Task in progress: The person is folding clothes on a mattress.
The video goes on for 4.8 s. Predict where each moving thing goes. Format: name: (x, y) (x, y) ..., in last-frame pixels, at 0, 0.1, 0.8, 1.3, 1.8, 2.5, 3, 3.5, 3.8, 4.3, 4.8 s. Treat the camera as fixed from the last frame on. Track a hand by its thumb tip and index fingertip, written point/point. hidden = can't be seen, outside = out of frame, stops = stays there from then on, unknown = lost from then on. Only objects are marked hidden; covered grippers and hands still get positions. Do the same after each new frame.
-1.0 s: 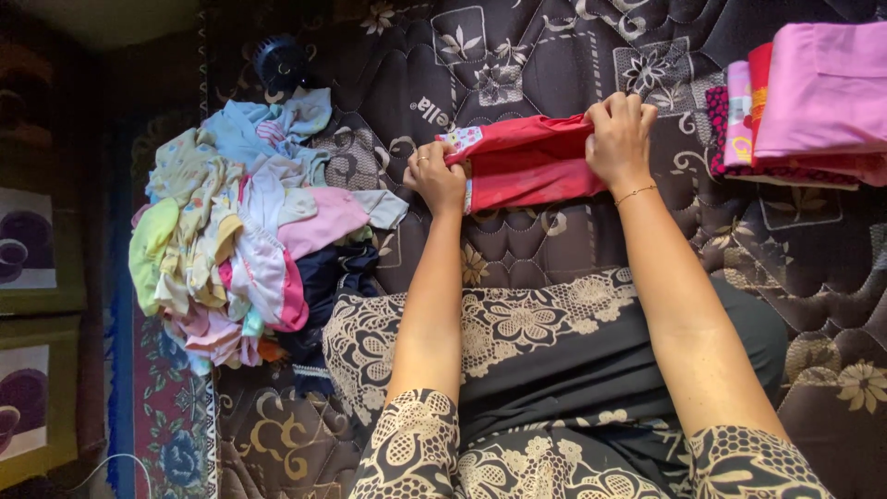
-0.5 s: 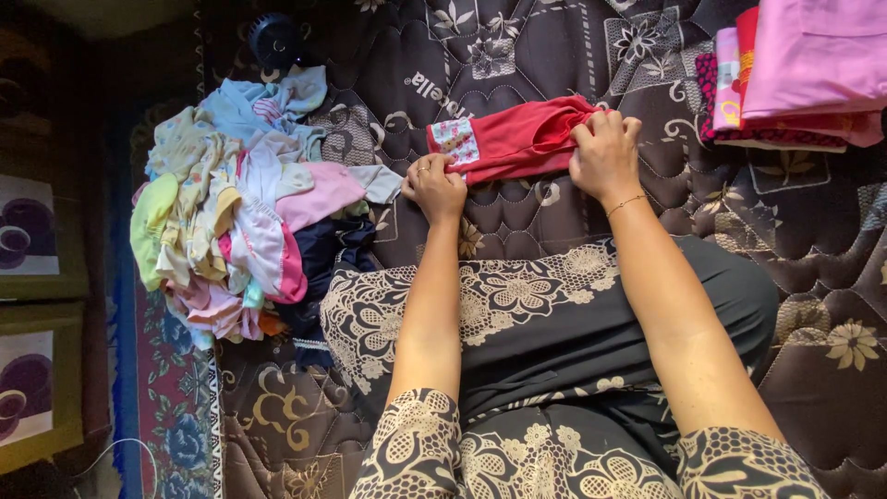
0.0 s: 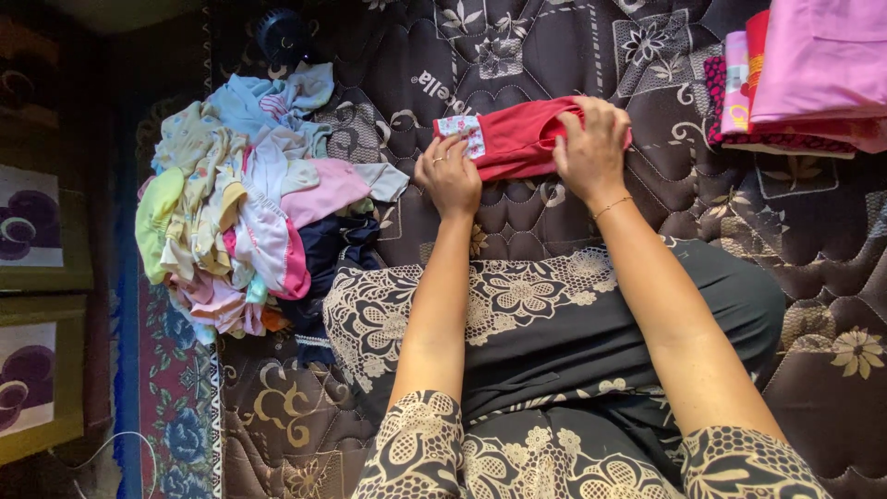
red baby garment with floral trim: (524, 139) (522, 138) (523, 129) (523, 129) (523, 129) (519, 131) (519, 127) (516, 124) (503, 123) (481, 121) (475, 121)
left hand: (466, 157)/(465, 143) (478, 145)/(476, 125) (534, 131)/(504, 100) (510, 133)/(488, 98) (500, 134)/(460, 104) (567, 134)/(532, 89) (567, 130)/(527, 94) (534, 117)/(527, 95) (500, 125)/(519, 102) (451, 143)/(484, 114) (437, 137)/(465, 106)
right hand: (558, 138)/(563, 115) (542, 134)/(543, 103) (513, 132)/(526, 91) (528, 128)/(556, 85) (542, 126)/(569, 84) (578, 117)/(611, 85) (576, 114)/(605, 108) (552, 101)/(584, 86) (523, 100)/(555, 78) (483, 115)/(495, 93) (493, 125)/(496, 90)

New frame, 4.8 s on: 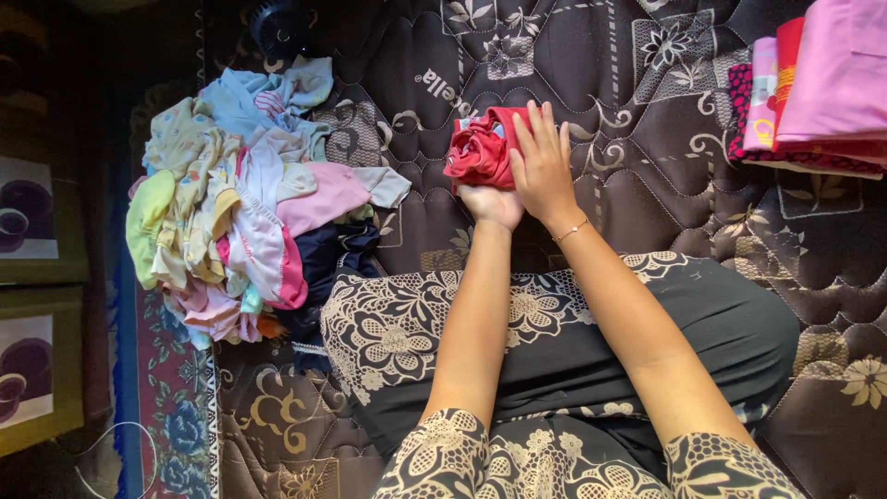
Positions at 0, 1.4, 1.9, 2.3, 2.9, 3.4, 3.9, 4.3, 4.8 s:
red baby garment with floral trim: (493, 147) (505, 158) (505, 158) (499, 164) (510, 177) (535, 165) (672, 138) outside outside
left hand: (452, 159)/(482, 126) (505, 152)/(496, 122) (500, 154)/(493, 124) (488, 155)/(473, 130) (488, 165)/(460, 172) (517, 160)/(488, 165) (632, 148)/(593, 137) (815, 118)/(761, 94) outside/(862, 65)
right hand: (513, 152)/(517, 115) (504, 160)/(509, 124) (518, 168)/(546, 129) (520, 170)/(556, 137) (529, 166)/(545, 148) (547, 161)/(566, 123) (684, 121)/(712, 76) (885, 83)/outside outside

